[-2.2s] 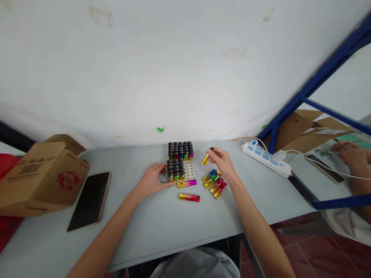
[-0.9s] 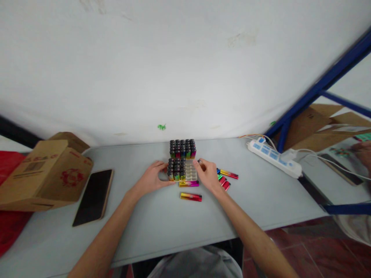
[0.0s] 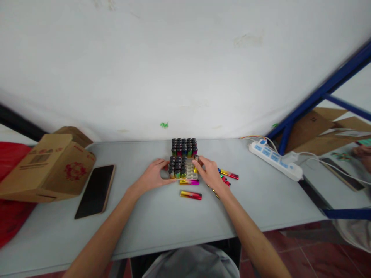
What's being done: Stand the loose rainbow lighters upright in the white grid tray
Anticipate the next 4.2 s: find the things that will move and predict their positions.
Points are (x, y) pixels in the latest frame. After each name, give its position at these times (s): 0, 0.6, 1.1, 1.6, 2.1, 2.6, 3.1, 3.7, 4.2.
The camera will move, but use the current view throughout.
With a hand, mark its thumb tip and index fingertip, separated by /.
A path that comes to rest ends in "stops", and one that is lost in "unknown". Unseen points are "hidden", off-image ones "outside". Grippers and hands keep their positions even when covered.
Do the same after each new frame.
gold and silver lighter: (197, 164) (190, 163) (189, 160) (189, 160) (189, 160) (189, 160) (189, 160) (189, 160) hidden
red and gold lighter: (191, 195) (191, 195) (191, 195) (212, 171) (203, 164) (202, 167) (201, 168) (199, 164) (190, 165)
right hand: (193, 161)/(197, 168) (191, 165)/(191, 162) (197, 201)/(194, 197) (213, 161)/(208, 163) (194, 159)/(203, 170) (193, 161)/(200, 172) (194, 165)/(195, 169) (195, 161)/(199, 169) (189, 165)/(191, 166)

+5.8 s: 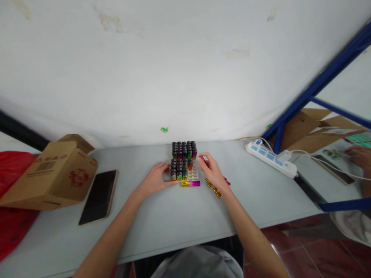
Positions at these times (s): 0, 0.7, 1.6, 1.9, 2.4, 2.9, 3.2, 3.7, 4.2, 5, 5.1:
red and gold lighter: (203, 159) (203, 169) (202, 164) (197, 167) (192, 168) stops
purple and gold lighter: (191, 184) (191, 184) (191, 184) (191, 184) (191, 184) (191, 184) (191, 184) (191, 184) (193, 183) (206, 178) (207, 180)
right hand: (198, 157)/(199, 161) (195, 166)/(202, 175) (199, 162)/(200, 168) (195, 166)/(200, 174) (190, 172)/(194, 170) (228, 182)/(230, 176) (215, 187)/(221, 179) (196, 185)/(195, 178) (198, 185)/(195, 183) (208, 167)/(205, 169) (207, 169)/(204, 172)

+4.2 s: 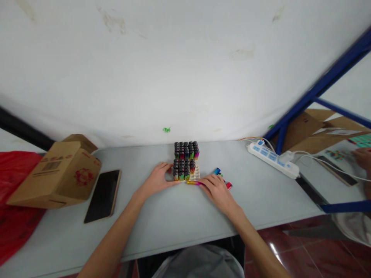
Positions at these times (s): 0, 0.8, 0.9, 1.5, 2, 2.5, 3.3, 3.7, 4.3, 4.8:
purple and gold lighter: (195, 183) (208, 179) (209, 180) (207, 182) (204, 183) (202, 175) (193, 171) stops
blue and gold lighter: (215, 173) (215, 173) (215, 173) (215, 173) (215, 173) hidden hidden (214, 174) (211, 161) (213, 162)
right hand: (200, 185)/(197, 183) (210, 168)/(207, 170) (209, 170)/(206, 172) (205, 169)/(204, 185) (202, 169)/(199, 180) (201, 169)/(198, 174) (189, 173)/(193, 174) (209, 175)/(215, 169) (208, 158)/(207, 149) (205, 156)/(210, 166)

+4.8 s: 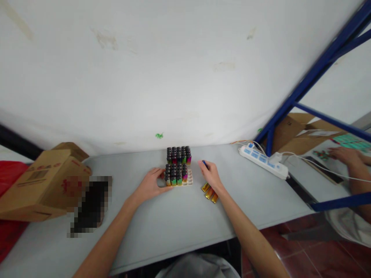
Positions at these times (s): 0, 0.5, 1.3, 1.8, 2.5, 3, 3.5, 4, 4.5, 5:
blue and gold lighter: (205, 165) (204, 168) (194, 177) (188, 177) (184, 180) stops
green and gold lighter: (208, 185) hidden hidden hidden (208, 184) (204, 170) (205, 162) (206, 167) (205, 168) (200, 167)
right hand: (198, 160)/(203, 170) (196, 164)/(203, 174) (190, 173)/(198, 180) (184, 180)/(188, 181) (206, 182)/(214, 178) (203, 167)/(205, 161) (199, 160)/(199, 166) (200, 165)/(205, 173) (199, 167)/(203, 173) (198, 163)/(199, 171)

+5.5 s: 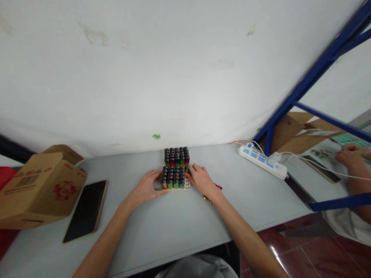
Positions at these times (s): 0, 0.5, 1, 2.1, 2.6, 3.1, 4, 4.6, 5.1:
red and gold lighter: (209, 192) (211, 191) (205, 181) (203, 174) (203, 172) (194, 172) (187, 173) stops
red and gold lighter: (215, 195) (215, 195) (215, 195) (215, 195) (215, 195) (215, 195) (216, 194) (212, 184) (205, 171)
left hand: (170, 189)/(163, 182) (169, 188)/(164, 179) (170, 188)/(163, 180) (168, 188)/(164, 174) (169, 189)/(169, 174) (171, 189)/(165, 180) (171, 189)/(166, 175) stops
right hand: (185, 174)/(186, 173) (206, 189)/(214, 182) (201, 178)/(204, 169) (198, 161)/(200, 175) (200, 159)/(195, 170) (194, 170)/(195, 175) (213, 191)/(219, 185) (207, 184)/(208, 185) (204, 158)/(203, 173)

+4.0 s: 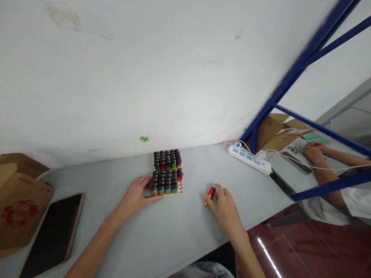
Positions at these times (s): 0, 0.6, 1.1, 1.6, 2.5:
red and gold lighter: (210, 196) (207, 186) (198, 173) (193, 176) (185, 180)
right hand: (207, 193)/(212, 186) (202, 187)/(202, 188) (196, 160)/(196, 176) unknown

